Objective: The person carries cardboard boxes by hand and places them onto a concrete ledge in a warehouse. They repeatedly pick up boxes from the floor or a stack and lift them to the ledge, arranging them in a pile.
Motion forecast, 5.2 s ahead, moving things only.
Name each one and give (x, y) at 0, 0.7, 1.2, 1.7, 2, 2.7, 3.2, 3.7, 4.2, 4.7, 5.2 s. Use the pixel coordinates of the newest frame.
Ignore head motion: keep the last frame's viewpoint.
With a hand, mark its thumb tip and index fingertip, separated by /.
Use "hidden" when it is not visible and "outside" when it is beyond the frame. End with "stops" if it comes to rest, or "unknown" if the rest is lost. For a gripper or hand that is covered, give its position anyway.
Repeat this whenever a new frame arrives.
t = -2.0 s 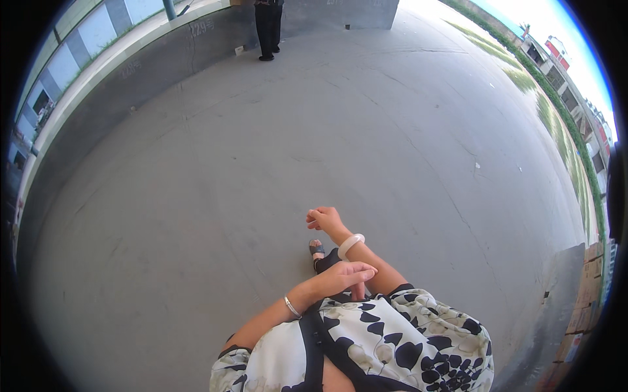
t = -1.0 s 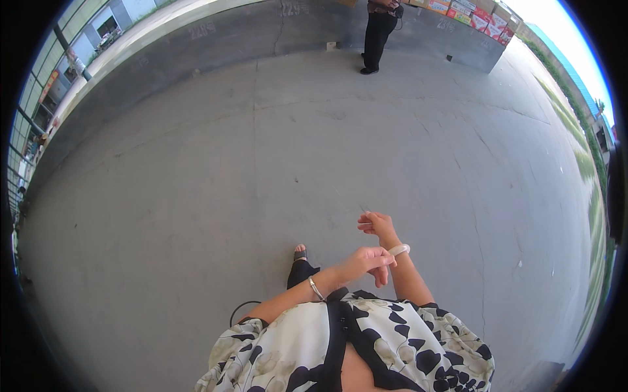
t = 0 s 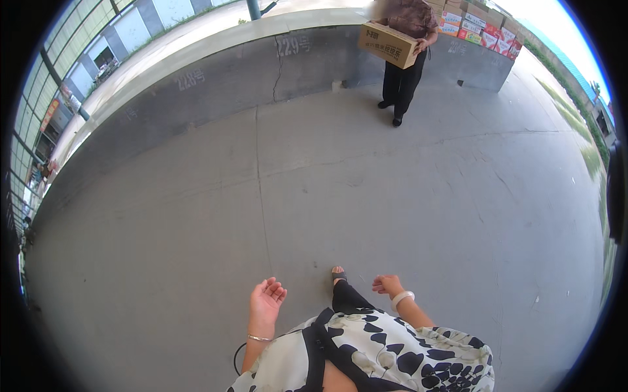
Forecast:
left hand: (264, 281)/(272, 281) (265, 194)/(272, 196) (284, 133)/(290, 136) (272, 119)/(277, 122) (283, 103)/(288, 106) (316, 61)/(320, 65) (326, 54)/(329, 57) (345, 44)/(348, 48) (356, 22)/(358, 26) (362, 4)/(363, 8) outside
right hand: (377, 275)/(374, 280) (372, 210)/(370, 217) (375, 197)/(372, 203) (367, 145)/(365, 152) (373, 119)/(371, 126) (392, 134)/(388, 139) (404, 110)/(401, 115) (412, 62)/(411, 68) (418, 40)/(417, 45) (418, 18)/(420, 21) (419, 16)/(421, 18)

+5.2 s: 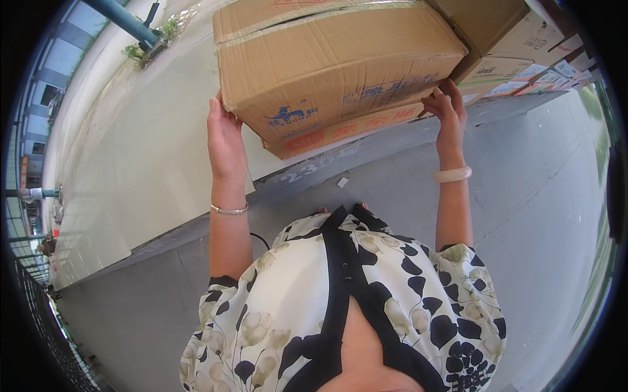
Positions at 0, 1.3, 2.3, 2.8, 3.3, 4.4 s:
brown cardboard box with red diamond stamp: (332, 65) (351, 75) (357, 74) (344, 60) (347, 68) (411, 142)
left hand: (209, 100)/(233, 82) (257, 40)/(264, 34) (273, 39)/(279, 25) (254, 48)/(271, 41) (241, 71)/(257, 62) (358, 92)/(369, 86)
right hand: (439, 91)/(442, 80) (477, 38)/(463, 35) (469, 41)/(458, 47) (450, 43)/(443, 51) (441, 86)/(431, 90) (434, 205)/(435, 200)

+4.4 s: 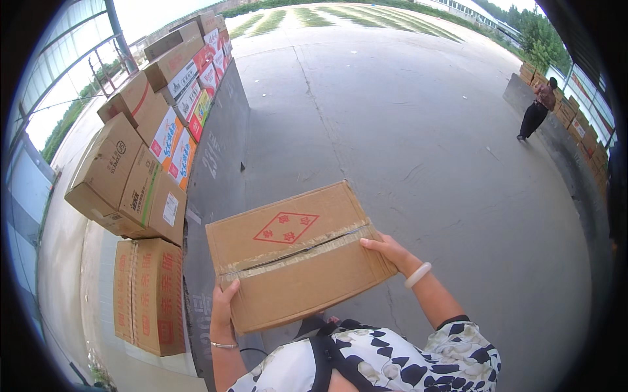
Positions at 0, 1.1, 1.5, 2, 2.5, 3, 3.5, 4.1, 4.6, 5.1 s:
brown cardboard box with red diamond stamp: (297, 255) (350, 236) (364, 227) (403, 229) (423, 232) (425, 224) (432, 215) (452, 238) (466, 244) (474, 227)
left hand: (238, 283)/(234, 267) (293, 221)/(297, 208) (306, 208)/(309, 195) (361, 191)/(368, 184) (397, 187)/(403, 182) (401, 179)/(407, 176) (404, 172)/(407, 168) (434, 197)/(435, 192) (450, 204)/(451, 198) (457, 190)/(457, 184)
right hand: (362, 242)/(358, 234) (403, 264)/(401, 258) (411, 257)/(409, 250) (434, 273)/(435, 269) (443, 284)/(441, 283) (444, 275)/(439, 273) (452, 260)/(448, 259) (470, 287)/(464, 287) (478, 293)/(472, 294) (490, 274)/(483, 274)

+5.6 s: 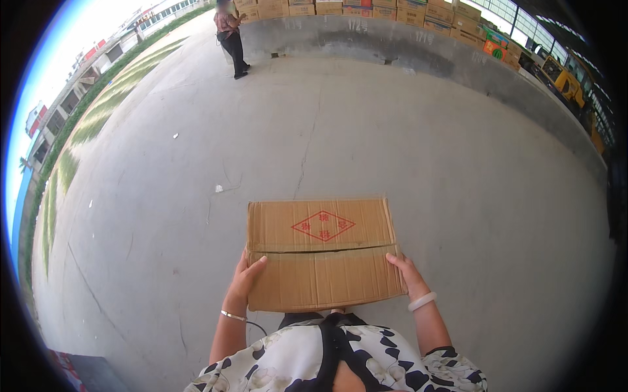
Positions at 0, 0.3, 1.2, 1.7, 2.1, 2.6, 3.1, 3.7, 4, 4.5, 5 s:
brown cardboard box with red diamond stamp: (324, 254) (340, 251) (368, 232) (352, 215) (351, 206) (354, 197) (362, 179) (323, 177) (328, 158) (349, 149) (346, 140)
left hand: (265, 259)/(260, 241) (286, 251)/(281, 233) (319, 221)/(313, 207) (305, 211)/(297, 198) (304, 206)/(295, 195) (304, 188)/(298, 182) (314, 161)/(309, 156) (279, 166)/(275, 162) (286, 150)/(282, 146) (308, 132)/(305, 131) (306, 119)/(304, 119)
right hand: (390, 254)/(384, 250) (403, 258)/(398, 255) (429, 244)/(424, 242) (412, 216)/(406, 216) (412, 198)/(405, 200) (414, 183)/(408, 185) (420, 175)/(415, 180) (376, 158)/(372, 162) (378, 140)/(374, 144) (394, 138)/(392, 144) (389, 132)/(387, 138)

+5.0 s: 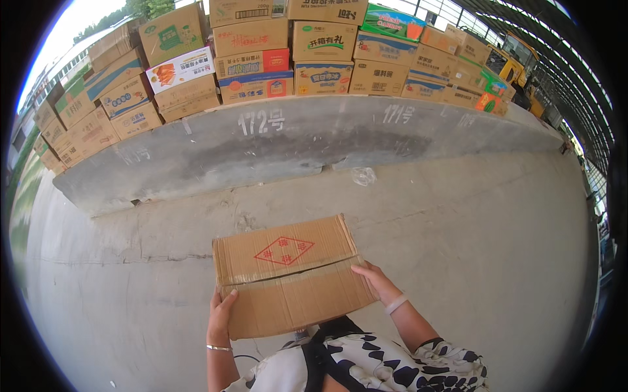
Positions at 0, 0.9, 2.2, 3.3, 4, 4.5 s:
brown cardboard box with red diamond stamp: (291, 276) (260, 218) (289, 212) (278, 204) stops
left hand: (234, 294)/(227, 280) (192, 278)/(192, 275) (260, 268)/(252, 262) (248, 336)/(231, 329) (231, 343)/(219, 337) (192, 306)/(185, 305)
right hand: (353, 268)/(348, 263) (318, 238)/(316, 235) (354, 244)/(358, 247) (347, 303)/(346, 308) (388, 315)/(387, 322) (411, 317)/(409, 324)

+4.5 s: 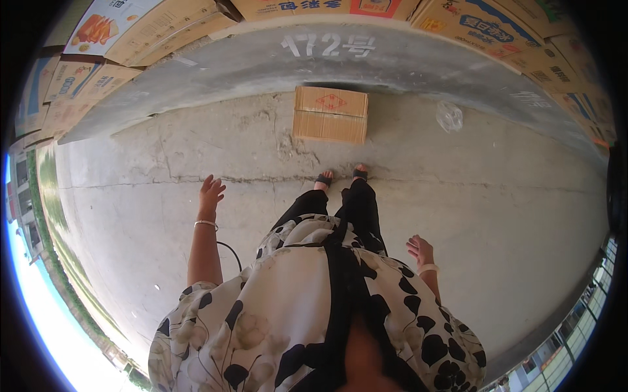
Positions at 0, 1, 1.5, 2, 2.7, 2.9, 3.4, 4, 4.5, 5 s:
left hand: (217, 181)/(211, 176) (257, 71)/(259, 67) (352, 61)/(352, 66) (409, 87)/(404, 90) (462, 163)/(455, 162) (453, 177)/(446, 176) (445, 207)/(438, 204) (430, 262)/(424, 258) (432, 262)/(426, 258) (431, 273)/(426, 269)
right hand: (415, 234)/(411, 236) (335, 221)/(328, 221) (350, 212)/(346, 208) (309, 198)/(310, 189) (308, 171)/(311, 162) (322, 184)/(326, 175) (331, 237)/(333, 228) (314, 198)/(316, 190) (314, 233)/(316, 225) (327, 281)/(329, 273)

